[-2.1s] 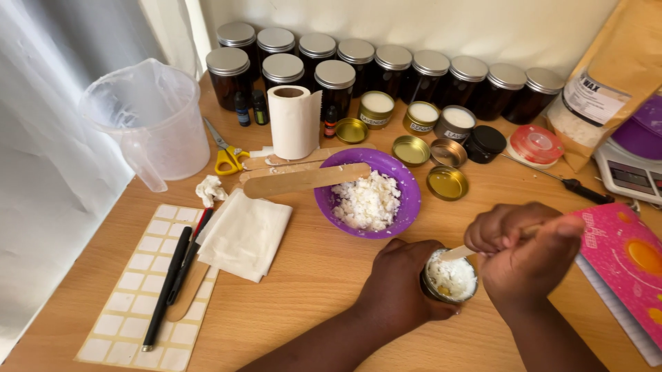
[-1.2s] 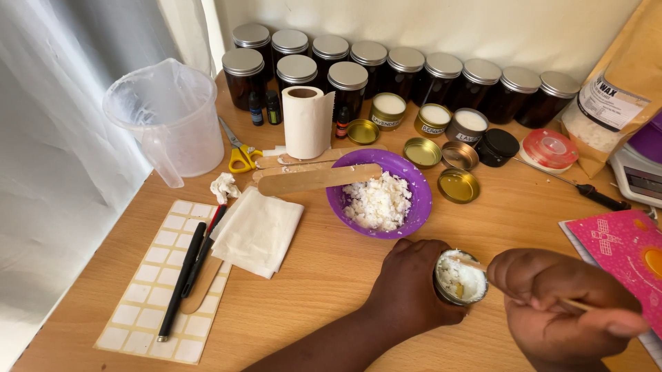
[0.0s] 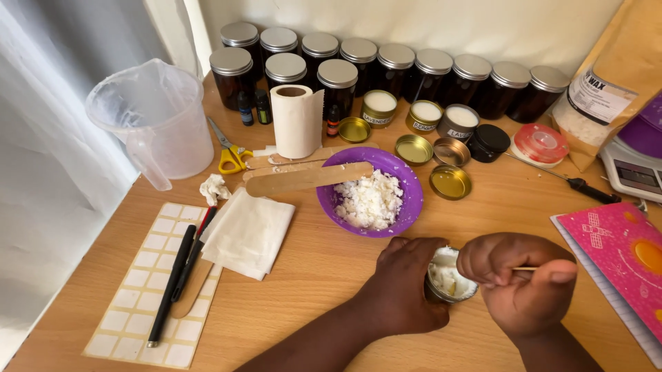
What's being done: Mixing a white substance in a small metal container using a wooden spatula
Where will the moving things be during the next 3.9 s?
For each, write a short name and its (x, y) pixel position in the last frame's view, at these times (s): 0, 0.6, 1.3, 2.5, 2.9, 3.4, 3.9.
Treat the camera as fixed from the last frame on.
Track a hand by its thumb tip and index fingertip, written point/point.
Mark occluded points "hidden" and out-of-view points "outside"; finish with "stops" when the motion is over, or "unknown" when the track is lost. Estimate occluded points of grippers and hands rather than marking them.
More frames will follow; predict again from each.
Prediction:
wooden spatula stick: (496, 268) (526, 285) (494, 271) (541, 277) (496, 311) (488, 267) (505, 247)
left hand: (443, 312)/(444, 243) (456, 316)/(448, 262) (454, 315)/(443, 268) (458, 314)/(442, 243) (450, 312)/(440, 268) (452, 312)/(441, 263) (451, 310)/(442, 241)
right hand: (569, 267)/(507, 282) (627, 332)/(544, 302) (574, 303)/(510, 288) (631, 280)/(570, 296) (547, 370)/(499, 324) (570, 298)/(505, 285) (589, 243)/(519, 258)

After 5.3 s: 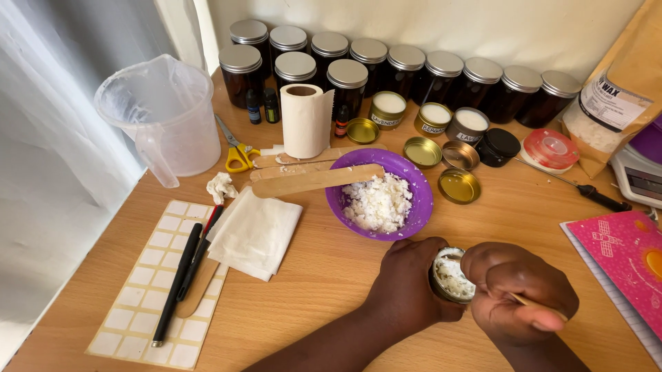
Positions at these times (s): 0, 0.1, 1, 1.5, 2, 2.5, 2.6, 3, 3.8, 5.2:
wooden spatula stick: (503, 289) (496, 274) (535, 310) (505, 251) (564, 267) (542, 304) (533, 310) (508, 253) (497, 325) (552, 279)
left hand: (458, 315)/(447, 265) (459, 314)/(447, 265) (461, 314)/(453, 265) (461, 314)/(451, 271) (461, 312)/(454, 240) (462, 314)/(456, 259) (462, 315)/(456, 259) (461, 313)/(456, 260) (453, 319)/(457, 266) (469, 320)/(449, 238)
right hand: (559, 324)/(504, 301) (569, 299)/(506, 284) outside/(536, 325) (583, 258)/(510, 267) outside/(589, 282) (648, 364)/(548, 317) (614, 368)/(534, 323) (600, 249)/(521, 268) (483, 352)/(516, 354) outside/(561, 296)

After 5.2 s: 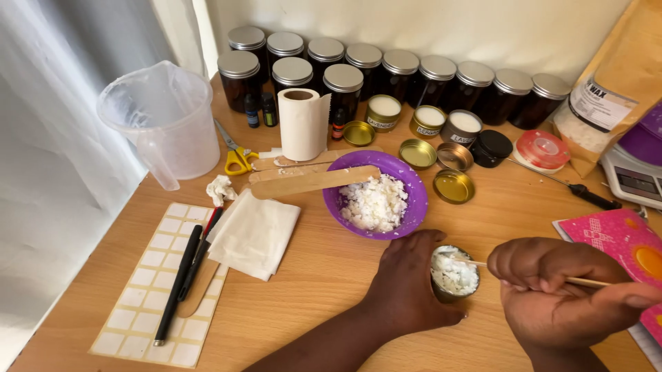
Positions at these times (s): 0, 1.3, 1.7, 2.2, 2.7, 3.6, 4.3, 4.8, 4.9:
wooden spatula stick: (538, 273) (546, 262) (549, 274) (516, 307) (512, 238) (545, 291) (535, 289) (499, 302) (492, 304)
left hand: (463, 316)/(442, 237) (468, 319)/(440, 244) (467, 327)/(441, 234) (455, 309)/(445, 257) (456, 314)/(447, 260) (453, 308)/(443, 254) (457, 312)/(444, 259) stops
right hand: (655, 299)/(548, 289) (647, 264)/(558, 276) (639, 282)/(568, 285) (581, 369)/(516, 320) (597, 220)/(529, 245) (643, 339)/(556, 305) (629, 336)/(548, 304) (559, 355)/(500, 315) (533, 355)/(490, 315)

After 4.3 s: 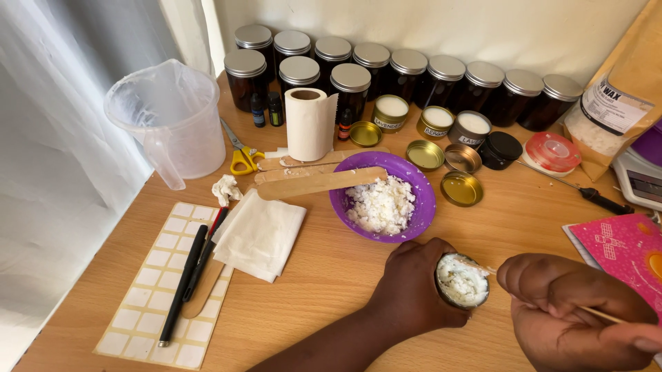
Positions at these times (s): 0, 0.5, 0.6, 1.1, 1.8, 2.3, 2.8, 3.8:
small gold metal tin: (461, 281) (458, 277) (456, 277) (454, 274) (458, 273) (461, 272) (474, 283) (384, 168)
wooden spatula stick: (553, 297) (515, 309) (507, 311) (498, 288) (499, 250) (526, 235) (554, 233) (470, 216)
left hand: (466, 316)/(453, 263) (463, 317)/(450, 264) (463, 316)/(449, 265) (464, 310)/(450, 261) (465, 308)/(451, 260) (467, 307)/(454, 254) (474, 306)/(465, 253) (378, 177)/(414, 149)
right hand: (657, 348)/(565, 312) (580, 366)/(514, 322) (553, 365)/(504, 321) (535, 316)/(500, 299) (552, 247)/(506, 262) (635, 217)/(549, 235) (582, 185)/(578, 220) (477, 218)/(455, 211)

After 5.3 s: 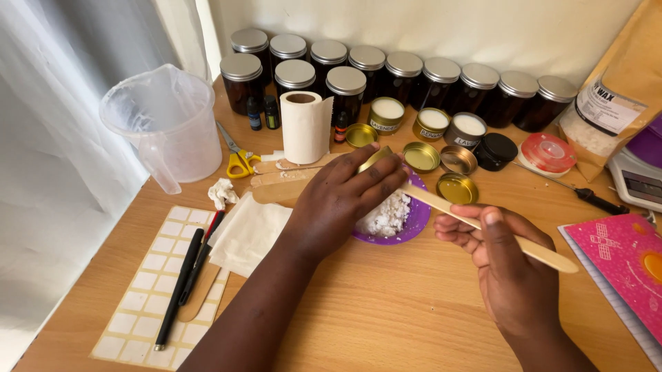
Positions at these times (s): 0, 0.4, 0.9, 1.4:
wooden spatula stick: (484, 227) (482, 227) (474, 221) (464, 240)
right hand: (490, 214)/(455, 211) (485, 212)/(450, 214) (493, 198)/(446, 208) (453, 231)/(434, 213)

